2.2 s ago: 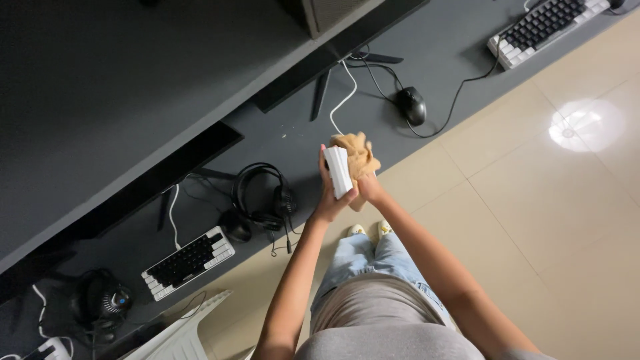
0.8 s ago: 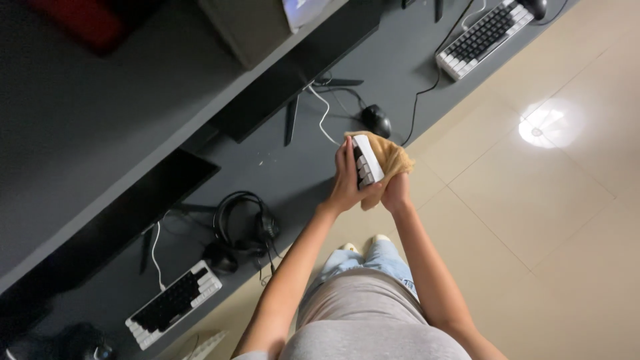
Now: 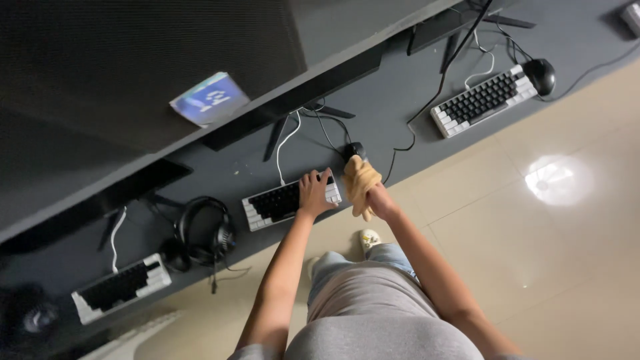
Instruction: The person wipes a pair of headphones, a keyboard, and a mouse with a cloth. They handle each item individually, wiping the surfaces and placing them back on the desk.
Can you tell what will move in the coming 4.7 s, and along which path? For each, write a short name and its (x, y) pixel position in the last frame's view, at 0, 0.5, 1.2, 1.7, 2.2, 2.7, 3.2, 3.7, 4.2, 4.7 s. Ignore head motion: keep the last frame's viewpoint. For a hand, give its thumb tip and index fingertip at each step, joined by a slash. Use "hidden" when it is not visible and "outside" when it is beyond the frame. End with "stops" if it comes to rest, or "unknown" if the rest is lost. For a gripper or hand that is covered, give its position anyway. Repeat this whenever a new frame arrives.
tan cloth: (360, 183) (373, 172) (365, 155) (329, 140) (299, 136) (322, 146) (368, 175) (410, 173) (390, 190) (403, 154)
white and black keyboard: (291, 200) (281, 189) stops
left hand: (336, 205)/(328, 168) (340, 139)/(323, 130) (330, 132)/(321, 128) (315, 157)/(322, 159) (316, 159)/(325, 164) (313, 166)/(313, 163) (350, 172)/(356, 169) (368, 167)/(371, 167) (366, 148)/(369, 146) (345, 173)/(350, 166)
right hand: (365, 182)/(355, 169) (376, 169)/(365, 161) (369, 158)/(362, 147) (326, 142)/(319, 133) (280, 142)/(272, 137) (312, 162)/(306, 161) (359, 186)/(359, 183) (407, 197)/(408, 180) (390, 196)/(391, 183) (409, 145)/(405, 136)

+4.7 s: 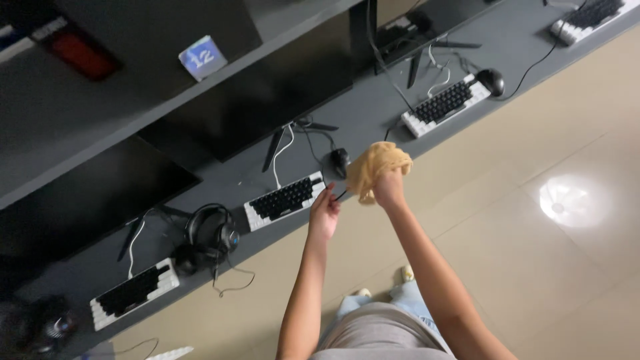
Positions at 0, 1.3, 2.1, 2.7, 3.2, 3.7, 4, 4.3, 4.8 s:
tan cloth: (376, 167) (387, 150) (403, 150) (419, 137) (419, 156) (409, 145) (373, 108) (349, 107) (298, 37)
left hand: (328, 191)/(332, 185) (390, 189)/(371, 176) (380, 184)/(381, 175) (383, 196)/(374, 180) (390, 179)/(365, 166) (394, 176)/(384, 174) (382, 194)/(373, 183) (350, 148)/(352, 142) (340, 143)/(345, 158)
right hand: (380, 158)/(376, 150) (389, 139)/(382, 131) (401, 136)/(402, 123) (420, 113)/(415, 106) (400, 150)/(401, 131) (372, 125)/(371, 108) (350, 108)/(348, 93) (339, 115)/(335, 104) (290, 8)/(282, 5)

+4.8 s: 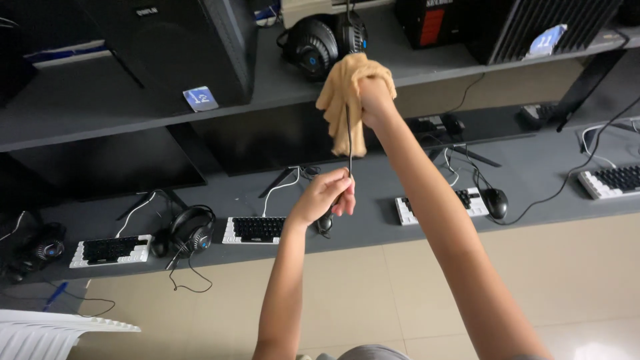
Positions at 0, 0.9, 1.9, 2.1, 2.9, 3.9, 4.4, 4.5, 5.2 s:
tan cloth: (350, 95) (374, 181) (368, 257) (373, 231) (402, 240) (407, 248) (356, 250) (367, 240) (374, 252)
black headphones with microphone: (322, 43) (315, 121) (334, 189) (344, 173) (365, 260) (375, 207) (397, 210) (404, 210) (405, 228)
left hand: (347, 177)/(347, 191) (312, 135)/(316, 116) (331, 218)/(352, 204) (340, 224)/(365, 226) (366, 274)/(361, 267) (351, 222)/(347, 200) (349, 205)/(349, 189) (355, 208)/(358, 198) (375, 217)/(367, 201)
right hand: (351, 74)/(347, 70) (375, 142)/(374, 141) (344, 267)/(350, 224) (365, 231)/(372, 200) (374, 251)/(382, 213) (376, 224)/(388, 215) (356, 228)/(374, 210) (356, 228)/(372, 211) (367, 210)/(366, 205)

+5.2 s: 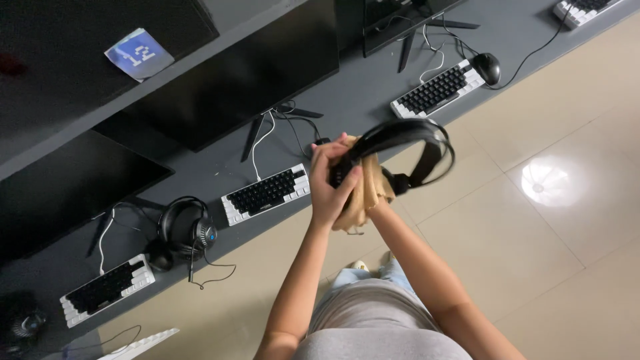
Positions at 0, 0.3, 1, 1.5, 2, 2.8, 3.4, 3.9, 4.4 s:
tan cloth: (366, 190) (367, 188) (371, 193) (428, 180) (415, 143) (354, 196) (372, 179) (374, 176) (371, 167)
black headphones with microphone: (392, 158) (389, 155) (364, 132) (371, 159) (333, 172) (350, 138) (352, 129) (343, 137) (363, 173)
left hand: (360, 164)/(345, 150) (364, 176)/(348, 156) (342, 157)/(339, 150) (338, 166)/(360, 160) (319, 195)/(329, 184) (333, 189)/(311, 176) (330, 170)/(324, 159) (323, 171)/(326, 164) (361, 187)/(344, 181)
right hand: (344, 150)/(341, 145) (344, 155)/(340, 149) (360, 199)/(357, 157) (380, 176)/(397, 149) (374, 183)/(372, 159) (344, 191)/(329, 180) (360, 204)/(350, 179) (382, 169)/(372, 164) (367, 180)/(363, 166)

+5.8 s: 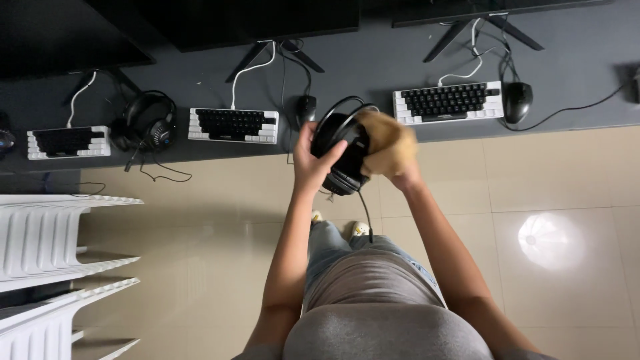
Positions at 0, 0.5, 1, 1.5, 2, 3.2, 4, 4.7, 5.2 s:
tan cloth: (388, 146) (393, 168) (408, 150) (418, 168) (452, 165) (360, 115) (360, 130) (346, 119) (348, 112)
black headphones with microphone: (343, 147) (364, 115) (407, 91) (419, 95) (409, 96) stops
black wired mouse: (306, 110) (306, 110) (306, 110) (306, 110) (306, 110) (350, 91) (352, 60) (330, 110) (306, 69)
left hand: (346, 145)/(331, 133) (338, 111)/(334, 105) (397, 122)/(378, 112) (400, 113)/(382, 113) (388, 126)/(378, 129) (361, 144)/(349, 100) (333, 100)/(348, 96) (346, 126)/(351, 122) (341, 139)/(344, 125)
right hand: (370, 153)/(368, 121) (389, 156)/(376, 149) (408, 143)/(409, 136) (428, 154)/(423, 153) (458, 157)/(458, 156) (364, 99)/(362, 92) (358, 117)/(364, 113) (354, 117)/(347, 117) (359, 96)/(341, 97)

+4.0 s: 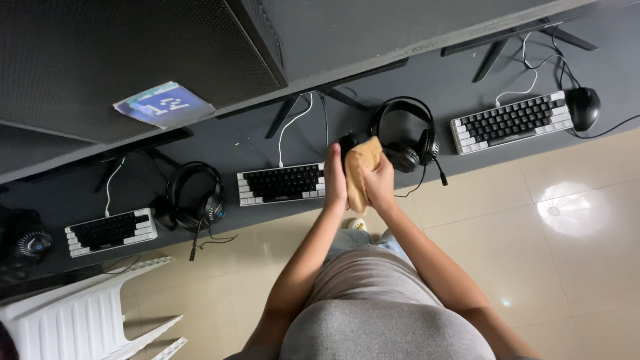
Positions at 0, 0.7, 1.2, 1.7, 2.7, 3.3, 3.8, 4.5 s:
tan cloth: (361, 170) (345, 160) (346, 152) (343, 150) (334, 144) (333, 141) (331, 135) (365, 156)
black wired mouse: (347, 146) (340, 196) (331, 197) (327, 194) (325, 183) (325, 188) (326, 187) (344, 181)
left hand: (330, 148)/(343, 139) (347, 171)/(350, 165) (345, 195)/(345, 179) (330, 178)/(332, 167) (332, 160)/(334, 156) (334, 169)/(343, 163) (336, 173)/(340, 167) (346, 162)/(341, 156)
right hand: (356, 159)/(362, 153) (353, 156)/(345, 158) (354, 136)/(337, 139) (348, 128)/(338, 133) (327, 117)/(323, 126) (324, 103)/(319, 108) (323, 88)/(319, 91) (369, 156)/(369, 154)

